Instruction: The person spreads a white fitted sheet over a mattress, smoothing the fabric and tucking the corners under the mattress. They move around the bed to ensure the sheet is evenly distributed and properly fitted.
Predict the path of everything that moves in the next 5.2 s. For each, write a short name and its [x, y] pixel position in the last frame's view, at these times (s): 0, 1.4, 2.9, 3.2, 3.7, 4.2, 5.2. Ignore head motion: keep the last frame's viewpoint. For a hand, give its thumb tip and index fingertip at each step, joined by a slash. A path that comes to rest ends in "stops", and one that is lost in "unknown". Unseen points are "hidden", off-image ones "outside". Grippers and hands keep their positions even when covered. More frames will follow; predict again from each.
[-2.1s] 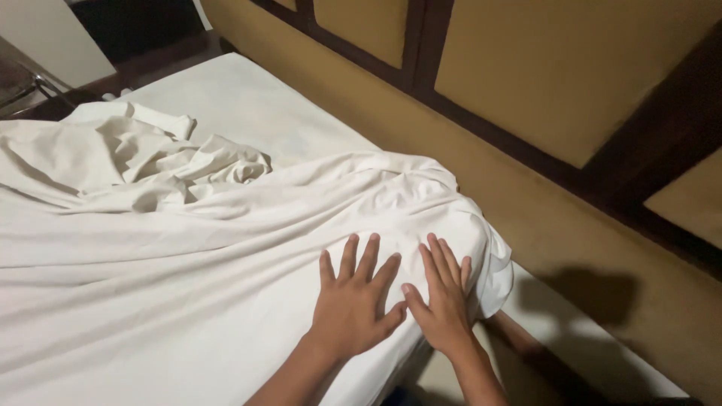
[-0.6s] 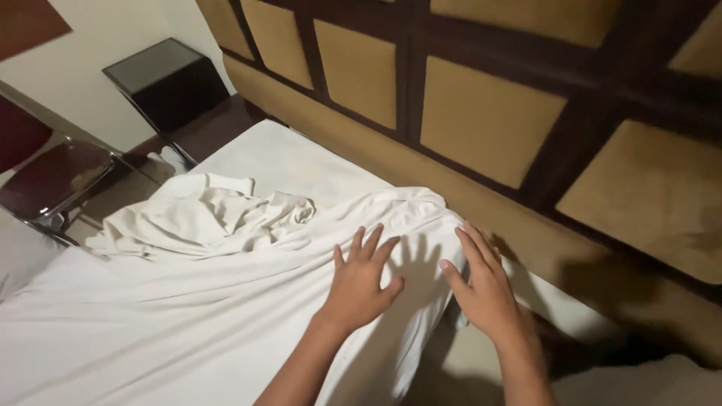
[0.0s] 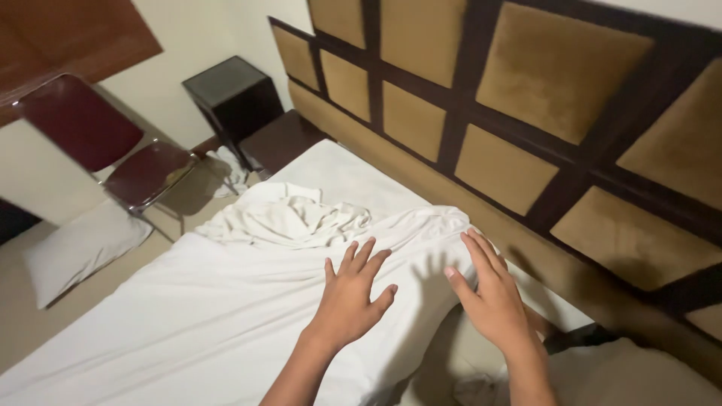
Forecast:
left hand: [392, 290]/[385, 252] outside outside outside outside outside outside
right hand: [451, 271]/[467, 236] [292, 375]/[278, 320] outside outside outside outside outside

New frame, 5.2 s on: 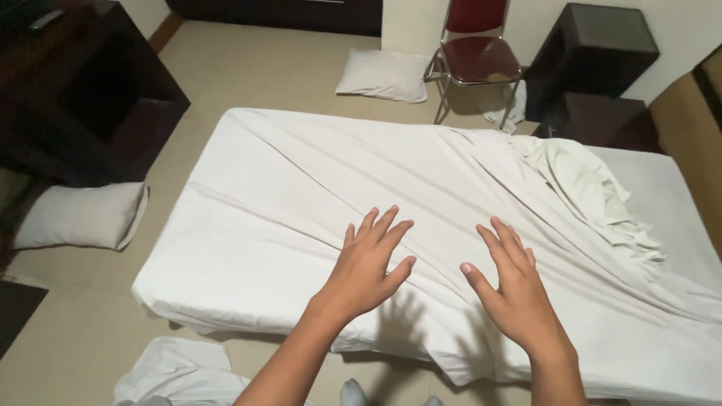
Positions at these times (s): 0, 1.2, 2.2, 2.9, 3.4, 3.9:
left hand: [410, 262]/[409, 223] [418, 343]/[416, 312] [409, 374]/[410, 355] [421, 317]/[423, 300] [415, 318]/[415, 315] [404, 337]/[399, 335]
right hand: [465, 268]/[479, 230] [470, 348]/[481, 317] [462, 383]/[472, 357] [452, 323]/[461, 306] [458, 328]/[458, 326] [439, 350]/[439, 347]

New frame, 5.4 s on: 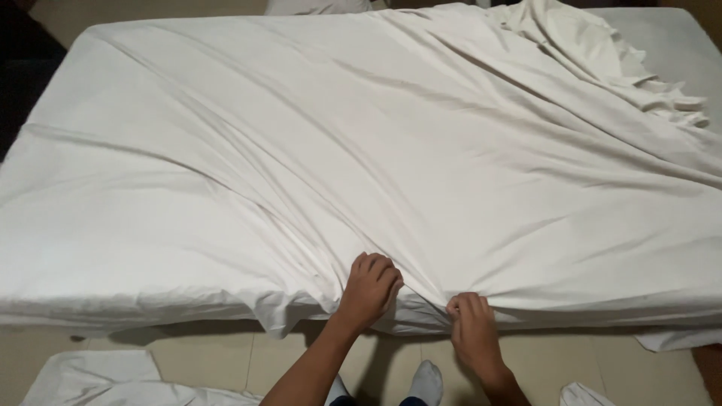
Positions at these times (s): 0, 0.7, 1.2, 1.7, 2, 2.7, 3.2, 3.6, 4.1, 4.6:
left hand: [400, 282]/[397, 276] [298, 297]/[296, 280] [264, 323]/[263, 318] [282, 277]/[271, 252] [295, 221]/[284, 186] [181, 103]/[173, 61] [4, 47]/outside outside outside outside
right hand: [457, 313]/[453, 308] [346, 302]/[347, 280] [341, 314]/[338, 306] [349, 260]/[352, 234] [361, 211]/[366, 176] [361, 119]/[382, 60] [320, 64]/[352, 0] outside outside [95, 2]/outside

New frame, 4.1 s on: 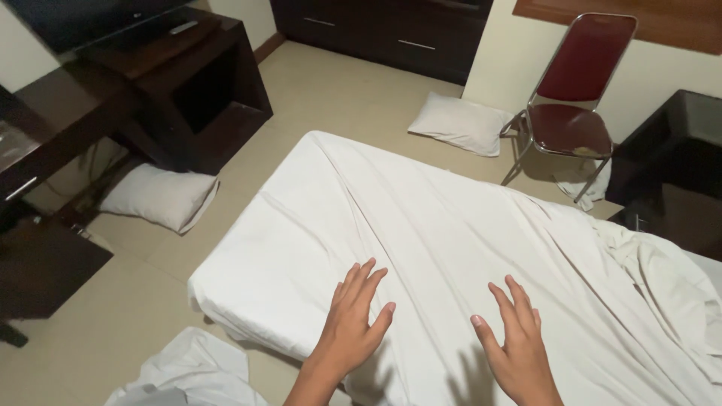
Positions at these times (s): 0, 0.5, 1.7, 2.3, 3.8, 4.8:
left hand: [390, 306]/[383, 271] [346, 289]/[352, 255] [330, 281]/[335, 248] [277, 238]/[288, 210] [251, 225]/[262, 200] [189, 179]/[207, 160]
right hand: [477, 319]/[492, 288] [420, 316]/[445, 291] [399, 307]/[424, 279] [335, 263]/[361, 240] [312, 247]/[328, 225] [237, 211]/[263, 194]

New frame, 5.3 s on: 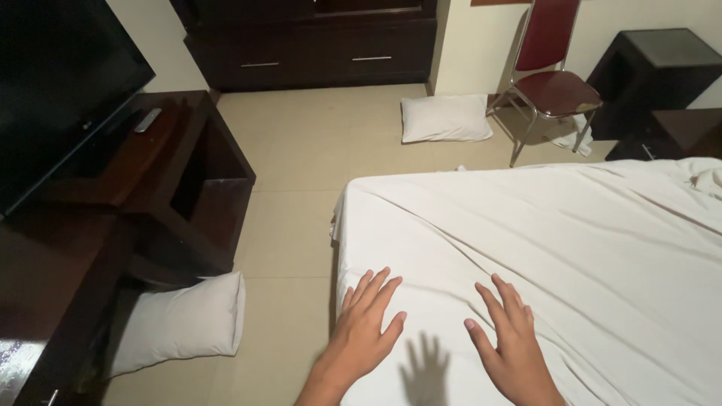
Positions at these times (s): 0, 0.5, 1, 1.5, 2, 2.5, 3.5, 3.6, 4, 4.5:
left hand: [400, 315]/[397, 281] [431, 307]/[422, 274] [413, 290]/[407, 258] [340, 281]/[345, 250] [333, 287]/[343, 257] [363, 314]/[373, 281] [355, 316]/[375, 285] [348, 313]/[369, 283] [308, 299]/[333, 273] [286, 317]/[314, 294]
right hand: [469, 323]/[479, 288] [503, 311]/[510, 277] [477, 295]/[486, 260] [402, 291]/[418, 261] [396, 321]/[418, 293] [432, 352]/[457, 322] [417, 385]/[452, 365] [405, 382]/[441, 365] [351, 368]/[386, 354] [318, 402]/[355, 394]

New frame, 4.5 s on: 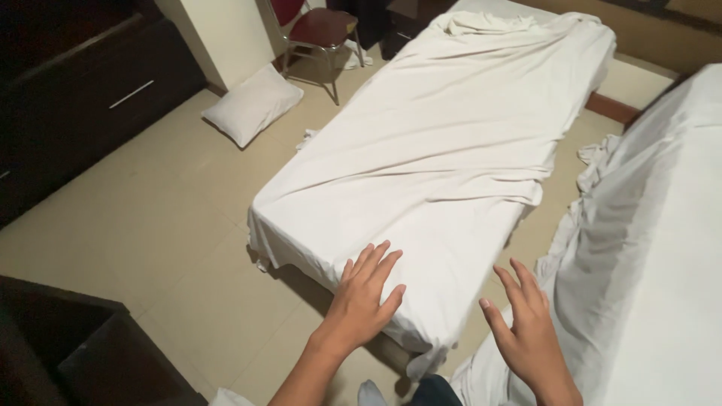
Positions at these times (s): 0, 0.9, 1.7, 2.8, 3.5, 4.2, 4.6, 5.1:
white bed sheet: [434, 147] [434, 147] [434, 147] [416, 220] [411, 225] stops
left hand: [400, 289]/[397, 253] [443, 321]/[437, 281] [419, 304]/[416, 280] [416, 286]/[415, 283] [412, 300]/[411, 298] [418, 317]/[419, 311] [435, 337]/[430, 333] [428, 354]/[423, 352]
right hand: [484, 304]/[498, 269] [538, 331]/[554, 291] [449, 300]/[456, 275] [439, 287]/[440, 286] [438, 303]/[441, 303] [462, 320]/[465, 317] [450, 331]/[454, 330] [444, 357]/[446, 358]

